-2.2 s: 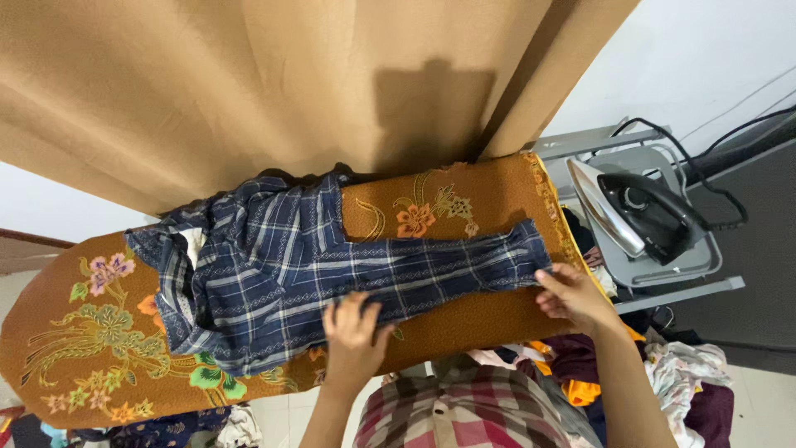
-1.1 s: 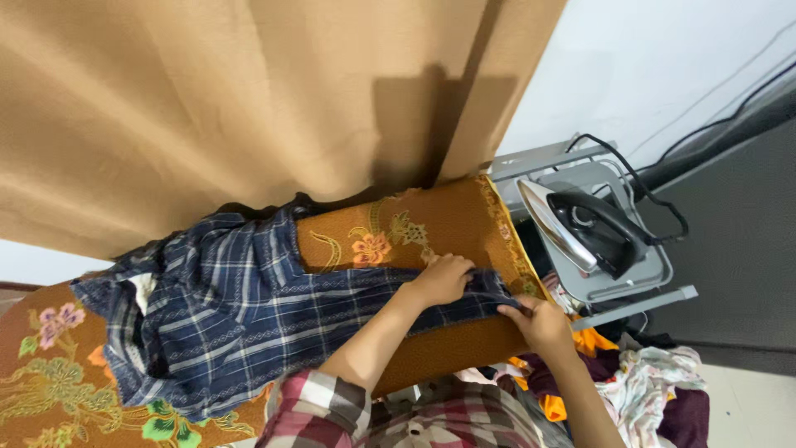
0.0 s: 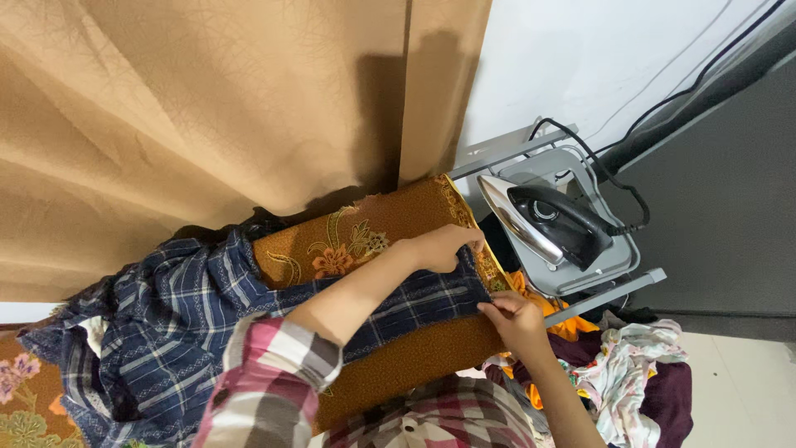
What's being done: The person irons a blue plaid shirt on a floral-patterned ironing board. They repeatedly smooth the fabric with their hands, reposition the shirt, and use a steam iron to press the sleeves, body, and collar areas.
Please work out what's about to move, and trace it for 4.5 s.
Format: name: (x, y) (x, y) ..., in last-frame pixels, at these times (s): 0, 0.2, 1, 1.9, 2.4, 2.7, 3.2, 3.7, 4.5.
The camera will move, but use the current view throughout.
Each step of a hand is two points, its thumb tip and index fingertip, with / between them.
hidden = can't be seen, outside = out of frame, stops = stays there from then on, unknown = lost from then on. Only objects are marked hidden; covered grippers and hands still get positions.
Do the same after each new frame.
blue plaid shirt: (205, 326) (214, 330) (235, 335) (233, 346) (216, 340) (199, 333) (173, 370) (212, 355) (236, 344)
black and silver steam iron: (547, 221) (547, 221) (531, 213) (492, 308) (465, 291) (418, 285) (310, 311) (400, 290) (413, 285)
left hand: (450, 262)/(472, 252) (451, 262)/(473, 244) (473, 295)/(462, 258) (393, 273)/(388, 258) (364, 277)/(354, 269) (304, 283)/(296, 275) (210, 317)/(210, 316) (312, 393)/(318, 369) (356, 347)/(357, 346)
right hand: (481, 309)/(487, 302) (475, 298)/(490, 282) (517, 200)/(550, 171) (482, 292)/(516, 301) (447, 285)/(487, 287) (388, 294)/(428, 277) (272, 334)/(313, 307) (366, 307)/(400, 280) (383, 300)/(418, 270)

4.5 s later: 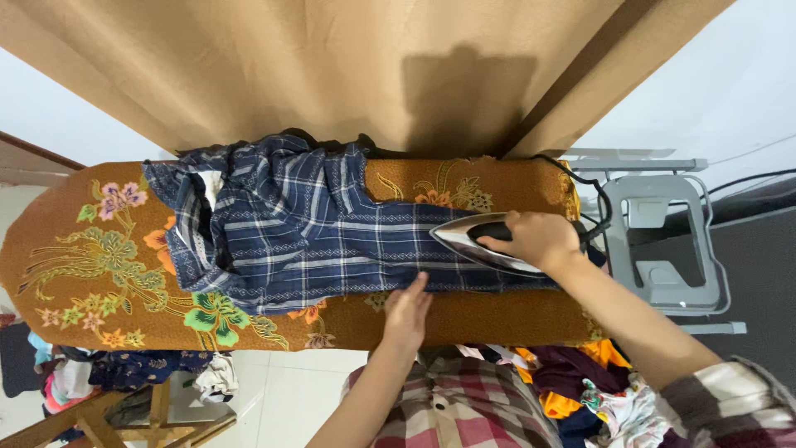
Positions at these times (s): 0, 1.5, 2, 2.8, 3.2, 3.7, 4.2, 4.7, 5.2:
blue plaid shirt: (317, 234) (337, 231) (319, 234) (305, 231) (307, 233) (306, 236) stops
black and silver steam iron: (500, 243) (490, 267) (424, 287) (413, 239) (412, 242) (413, 243) (394, 299) (391, 241) (381, 263)
left hand: (422, 279)/(418, 280) (396, 285)/(383, 285) (361, 311)/(365, 319) (333, 299)/(338, 286) (329, 303)/(337, 286) (331, 299)/(335, 287) (316, 325)/(319, 310) (253, 290)/(247, 295) (236, 292)/(235, 285)
right hand: (479, 242)/(519, 229) (468, 265)/(504, 251) (403, 296)/(437, 282) (395, 239)/(434, 227) (395, 241)/(433, 227) (396, 243)/(435, 229) (382, 315)/(421, 287) (368, 239)/(411, 232) (368, 265)/(409, 247)

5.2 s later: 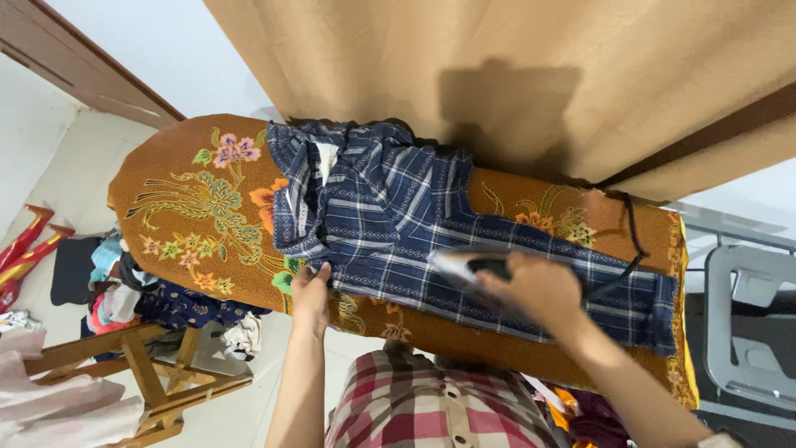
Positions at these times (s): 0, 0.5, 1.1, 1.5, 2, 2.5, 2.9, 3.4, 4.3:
blue plaid shirt: (413, 234) (406, 224) (398, 216) (399, 218) (404, 232) (408, 230) (417, 220) (416, 222) (472, 240)
black and silver steam iron: (491, 281) (382, 279) (354, 262) (356, 271) (514, 264) (483, 250) (491, 299) (540, 302) (779, 341)
left hand: (327, 265)/(326, 258) (296, 272)/(287, 267) (261, 254)/(254, 236) (246, 243)/(232, 228) (386, 279)/(379, 246) (392, 253)/(373, 219) (427, 230)/(412, 188) (455, 266)/(440, 231) (635, 354)/(634, 306)
right hand: (480, 281)/(521, 273) (355, 286)/(395, 272) (314, 267)/(354, 263) (321, 276)/(363, 269) (503, 258)/(539, 263) (468, 248)/(507, 263) (484, 306)/(522, 309) (538, 290)/(559, 302) (784, 307)/outside

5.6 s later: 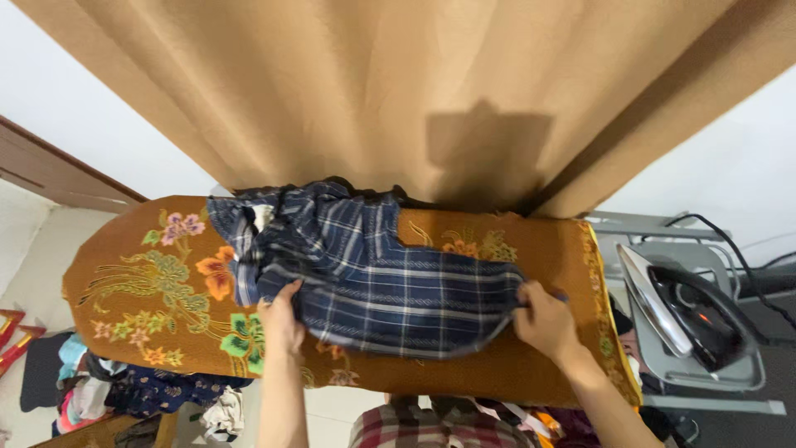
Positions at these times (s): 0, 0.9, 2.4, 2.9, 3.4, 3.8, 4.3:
blue plaid shirt: (361, 276) (230, 153) (372, 277) (364, 272) (386, 270) (395, 273) (375, 284)
black and silver steam iron: (682, 309) (682, 309) (682, 309) (682, 309) (671, 295) (675, 286) (438, 261)
left hand: (297, 281)/(289, 273) (207, 164)/(204, 119) (369, 214)/(351, 201) (380, 316)/(411, 290) (447, 322)/(451, 284) (396, 249)/(392, 236) (327, 205)/(321, 204)
right hand: (520, 304)/(521, 290) (278, 177)/(288, 140) (592, 295)/(602, 301) (579, 320)/(610, 328) (677, 288)/(730, 278) (663, 268)/(706, 279) (419, 259)/(454, 260)

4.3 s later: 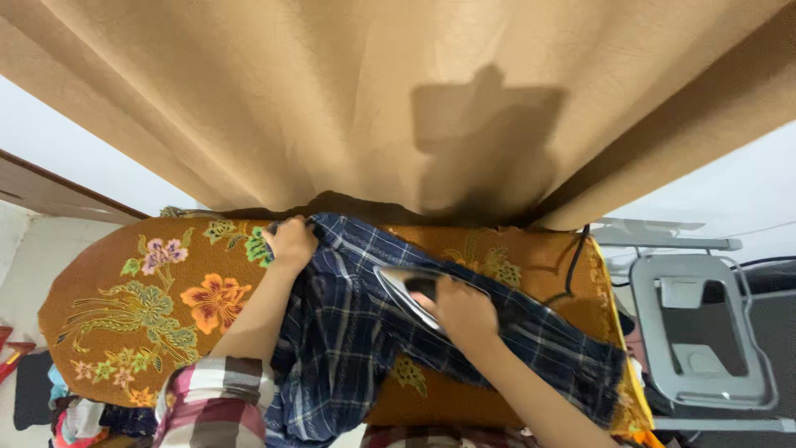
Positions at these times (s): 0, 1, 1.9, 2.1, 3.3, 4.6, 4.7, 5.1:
blue plaid shirt: (367, 311) (352, 315) (374, 302) (377, 305) (387, 298) (389, 328) (388, 323) (353, 326)
black and silver steam iron: (433, 299) (467, 313) (488, 337) (484, 353) (590, 341) (704, 322) (661, 308) (661, 308)
left hand: (313, 230)/(307, 229) (351, 288)/(337, 267) (426, 288)/(408, 261) (442, 288)/(423, 260) (457, 307)/(434, 281) (449, 302)/(425, 279) (364, 306)/(330, 292) (261, 372)/(220, 370)
right hand: (412, 298)/(449, 295) (454, 317)/(497, 323) (482, 345)/(520, 354) (478, 359)/(515, 358) (608, 336)/(644, 355) (687, 310)/(738, 295) (623, 303)/(656, 287) (390, 256)/(399, 230)

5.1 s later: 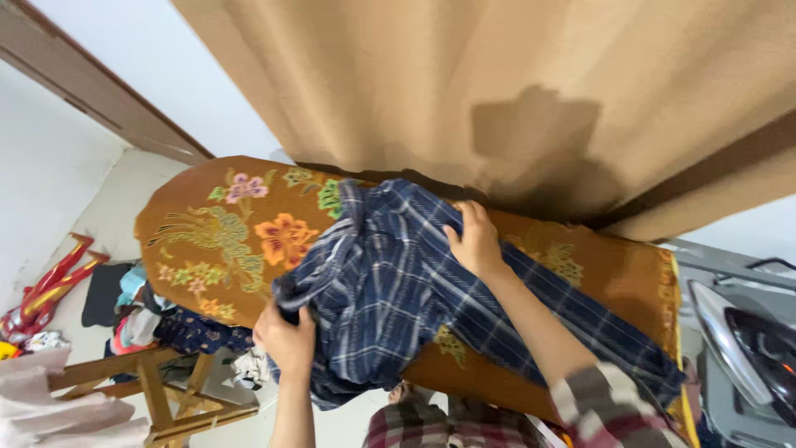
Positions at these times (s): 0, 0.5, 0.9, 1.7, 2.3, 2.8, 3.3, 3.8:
blue plaid shirt: (398, 286) (370, 281) (374, 309) (604, 408) outside outside (497, 312) (497, 293)
left hand: (305, 308)/(270, 297) (294, 278)/(243, 259) (268, 304)/(275, 304) (597, 391)/(629, 377) outside/(743, 439) outside (409, 183)/(403, 180) (401, 134)/(406, 128)
right hand: (446, 228)/(461, 205) (391, 182)/(398, 178) (430, 257)/(435, 250) outside/(755, 415) outside (597, 418)/(616, 391) (344, 333)/(344, 328) (364, 391)/(410, 366)

